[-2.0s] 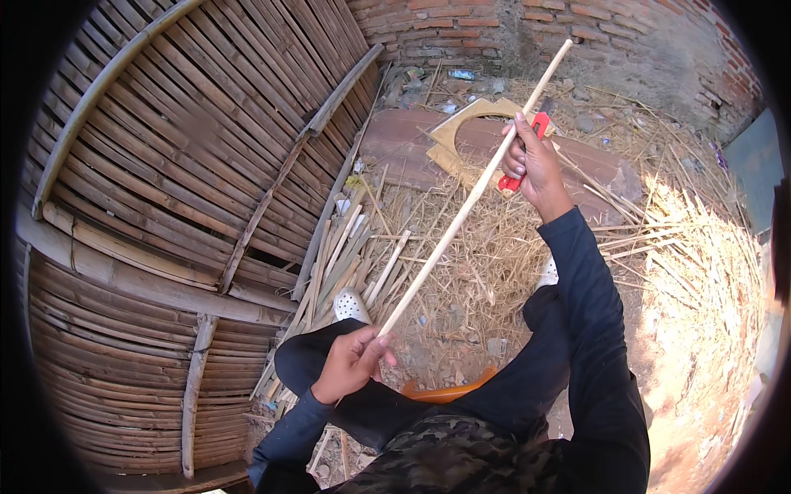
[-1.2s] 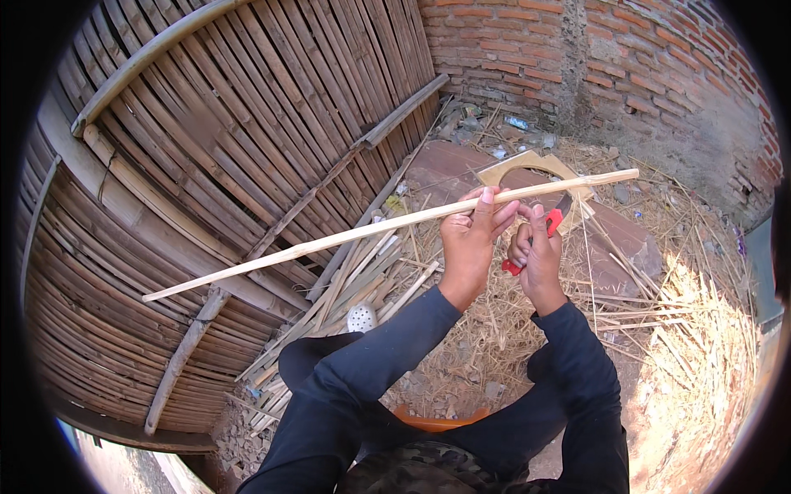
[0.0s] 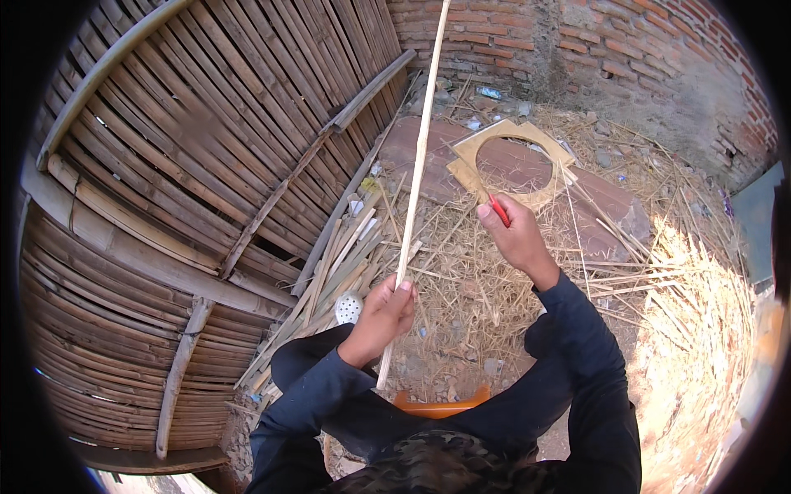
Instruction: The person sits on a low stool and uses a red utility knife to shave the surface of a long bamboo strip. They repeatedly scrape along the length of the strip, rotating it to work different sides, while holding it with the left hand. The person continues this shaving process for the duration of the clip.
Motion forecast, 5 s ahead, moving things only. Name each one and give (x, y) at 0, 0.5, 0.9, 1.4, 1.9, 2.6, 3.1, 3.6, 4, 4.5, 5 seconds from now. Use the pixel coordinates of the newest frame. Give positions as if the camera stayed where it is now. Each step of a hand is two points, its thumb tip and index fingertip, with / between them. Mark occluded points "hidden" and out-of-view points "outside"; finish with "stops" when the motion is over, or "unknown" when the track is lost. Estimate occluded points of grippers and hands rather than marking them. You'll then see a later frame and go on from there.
long bamboo strip: (415, 185) (472, 187) (449, 191) (453, 211) (461, 226) (440, 212) (436, 219) (446, 228) (489, 242) (441, 207) (459, 221)
red utility knife: (501, 211) (486, 220) (468, 243) (467, 233) (488, 216) (449, 266) (458, 243) (472, 213) (551, 172) (455, 249) (485, 204)
left hand: (410, 282)/(415, 297) (446, 254)/(468, 264) (441, 252)/(447, 239) (436, 274)/(434, 257) (434, 299)/(436, 282) (426, 290)/(435, 271) (423, 291)/(433, 276) (430, 298)/(437, 281) (438, 335)/(450, 317) (432, 264)/(442, 247) (442, 279)/(444, 259)
right hand: (480, 207)/(491, 220) (463, 213)/(454, 225) (449, 251)/(473, 246) (451, 236)/(477, 236) (472, 219)/(497, 214) (435, 274)/(464, 264) (440, 252)/(472, 247) (452, 221)/(483, 214) (544, 173)/(556, 198) (435, 260)/(467, 252) (461, 212)/(487, 221)

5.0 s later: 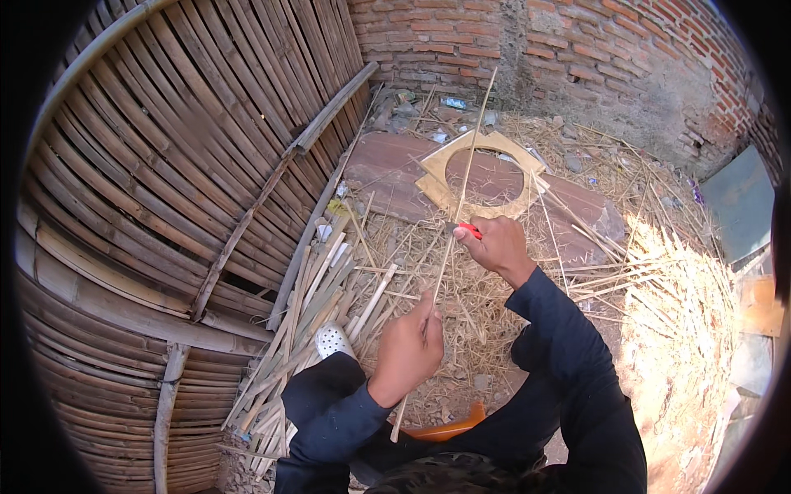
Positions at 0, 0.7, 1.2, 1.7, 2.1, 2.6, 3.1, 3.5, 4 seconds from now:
long bamboo strip: (446, 253) (445, 266) (427, 243) (444, 250) (449, 255) (427, 239) (434, 250) (449, 263) (415, 239)
red utility knife: (471, 231) (479, 222) (454, 284) (464, 245) (478, 220) (470, 262) (451, 268) (482, 197) (461, 263)
left hand: (434, 317)/(433, 295) (427, 341)/(424, 317) (414, 315)/(428, 299) (436, 310)/(448, 302) (440, 323)/(452, 312) (422, 321)/(440, 322) (433, 345)/(431, 327) (454, 370)/(447, 349) (430, 347)/(417, 336)
right hand: (447, 242)/(472, 247) (462, 224)/(485, 228) (434, 288)/(466, 282) (443, 262)/(475, 258) (461, 226)/(486, 220) (451, 272)/(473, 269) (432, 283)/(461, 269) (477, 198)/(499, 207) (442, 277)/(472, 268)

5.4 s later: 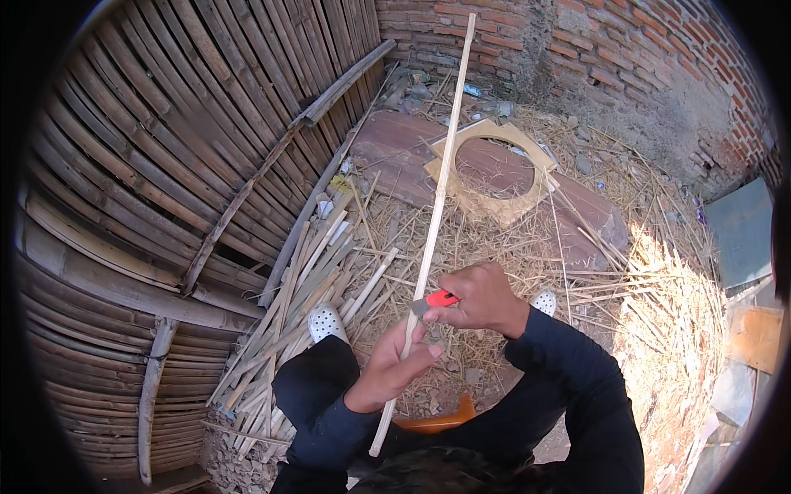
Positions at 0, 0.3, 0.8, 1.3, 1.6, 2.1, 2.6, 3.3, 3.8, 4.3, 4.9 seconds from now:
long bamboo strip: (433, 235) (427, 248) (436, 270) (466, 265) (425, 244) (432, 246) (445, 263) (428, 253) (433, 269) (430, 264) (439, 270)
red utility knife: (441, 299) (435, 299) (466, 230) (493, 217) (461, 265) (435, 303) (481, 221) (436, 319) (453, 259) (434, 303) (494, 193)
left hand: (439, 349)/(421, 339) (442, 352)/(424, 345) (444, 376)/(428, 364) (429, 356)/(433, 366) (401, 330)/(416, 337) (423, 344)/(423, 342) (435, 355)/(431, 349) (421, 345)/(422, 332) (423, 357)/(426, 333) (419, 364)/(422, 340) (424, 346)/(433, 334)
right hand: (425, 317)/(456, 294) (417, 310)/(448, 293) (446, 238)/(474, 233) (474, 210)/(491, 230) (441, 269)/(470, 273) (416, 322)/(452, 299) (458, 227)/(486, 228) (422, 326)/(453, 308) (427, 284)/(460, 277) (419, 303)/(449, 290) (502, 190)/(520, 203)

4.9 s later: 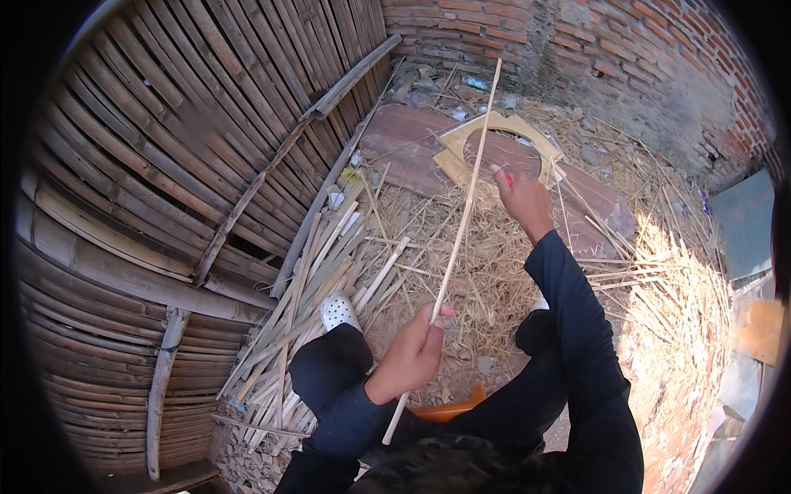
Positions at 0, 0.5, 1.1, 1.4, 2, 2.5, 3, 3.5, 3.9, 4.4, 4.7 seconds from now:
long bamboo strip: (456, 249) (452, 228) (447, 238) (449, 249) (453, 233) (454, 231) (448, 233) (472, 257) (478, 259) (485, 258) (513, 289)
red utility knife: (507, 179) (454, 295) (453, 282) (454, 277) (480, 265) (471, 251) (444, 294) (505, 198) (519, 196) (540, 184) (588, 181)
left hand: (442, 326)/(450, 313) (433, 321)/(442, 310) (430, 328)/(431, 314) (430, 336)/(432, 321) (430, 330)/(446, 323) (429, 333)/(435, 319) (427, 331)/(431, 317) (434, 353)/(441, 337) (432, 364)/(437, 347) (422, 392)/(426, 372) (407, 438)/(411, 424)
right hand: (515, 175)/(533, 189) (444, 295)/(476, 283) (439, 286)/(468, 274) (443, 273)/(472, 268) (466, 270)/(492, 264) (446, 268)/(476, 263) (433, 287)/(467, 276) (487, 204)/(509, 216) (503, 192)/(521, 208) (529, 177)/(542, 194) (582, 173)/(585, 201)

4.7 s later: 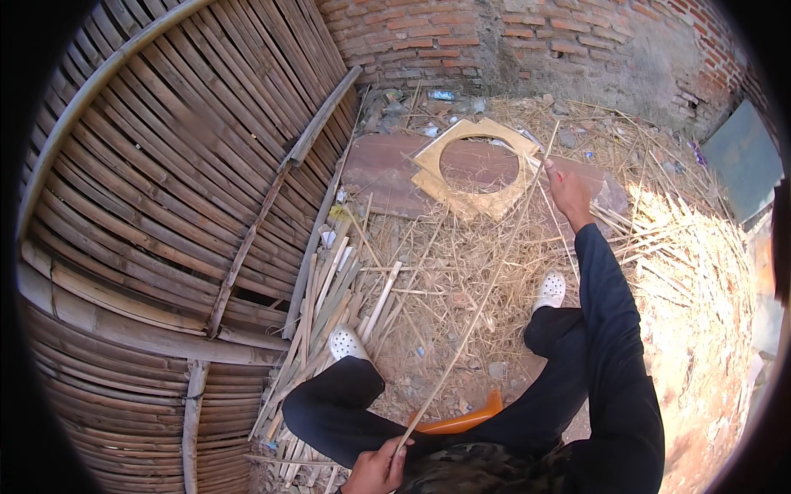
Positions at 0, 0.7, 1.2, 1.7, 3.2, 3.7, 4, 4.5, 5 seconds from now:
long bamboo strip: (487, 296) (442, 273) (399, 288) (432, 244) (415, 221) (429, 226) (430, 224) (445, 230) (516, 269)
red utility knife: (551, 170) (494, 217) (555, 182) (465, 236) (429, 257) (438, 277) (441, 263) (472, 213) (463, 227)
left hand: (406, 451)/(409, 438) (399, 423)/(401, 412) (389, 412)/(402, 409) (416, 345)/(437, 354) (401, 325)/(400, 345) (410, 339)/(407, 360) (414, 336)/(410, 355) (426, 342)/(416, 361) (451, 377)/(440, 391)
right hand: (541, 164)/(554, 191) (472, 223)/(479, 204) (531, 167)/(527, 180) (444, 230)/(441, 248) (409, 278)/(445, 264) (425, 279)/(456, 269) (424, 272)/(456, 262) (454, 224)/(483, 212) (555, 162)/(558, 184)

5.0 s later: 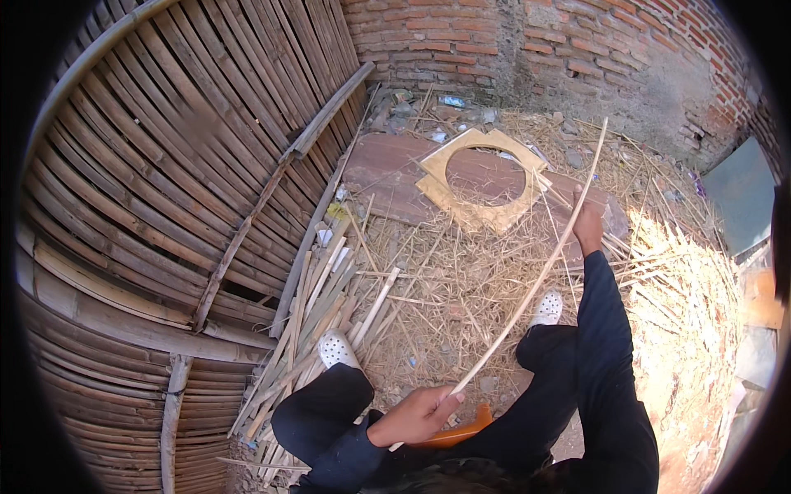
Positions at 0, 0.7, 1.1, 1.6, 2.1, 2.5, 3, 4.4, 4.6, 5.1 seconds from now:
long bamboo strip: (533, 291) (450, 221) (479, 226) (524, 283) (517, 331) (506, 330) (487, 323) (348, 234) (404, 193) (453, 225)
red utility knife: (482, 243) (467, 264) (498, 236) (576, 186) (595, 200) (581, 192) (559, 205) (475, 263) (453, 278) (451, 301)
left hand: (459, 396)/(445, 410) (438, 360)/(440, 337) (443, 378)/(447, 362) (431, 439)/(436, 433) outside outside outside (376, 333)/(390, 344) (404, 315)/(420, 328) (428, 340)/(431, 361)
right hand: (574, 185)/(572, 207) (450, 283)/(478, 267) (481, 244)/(512, 229) (571, 184)/(576, 190) (586, 195)/(594, 198) (573, 189)/(583, 193) (565, 178)/(555, 210) (460, 268)/(475, 266) (439, 292)/(454, 280) (437, 305)/(468, 285)

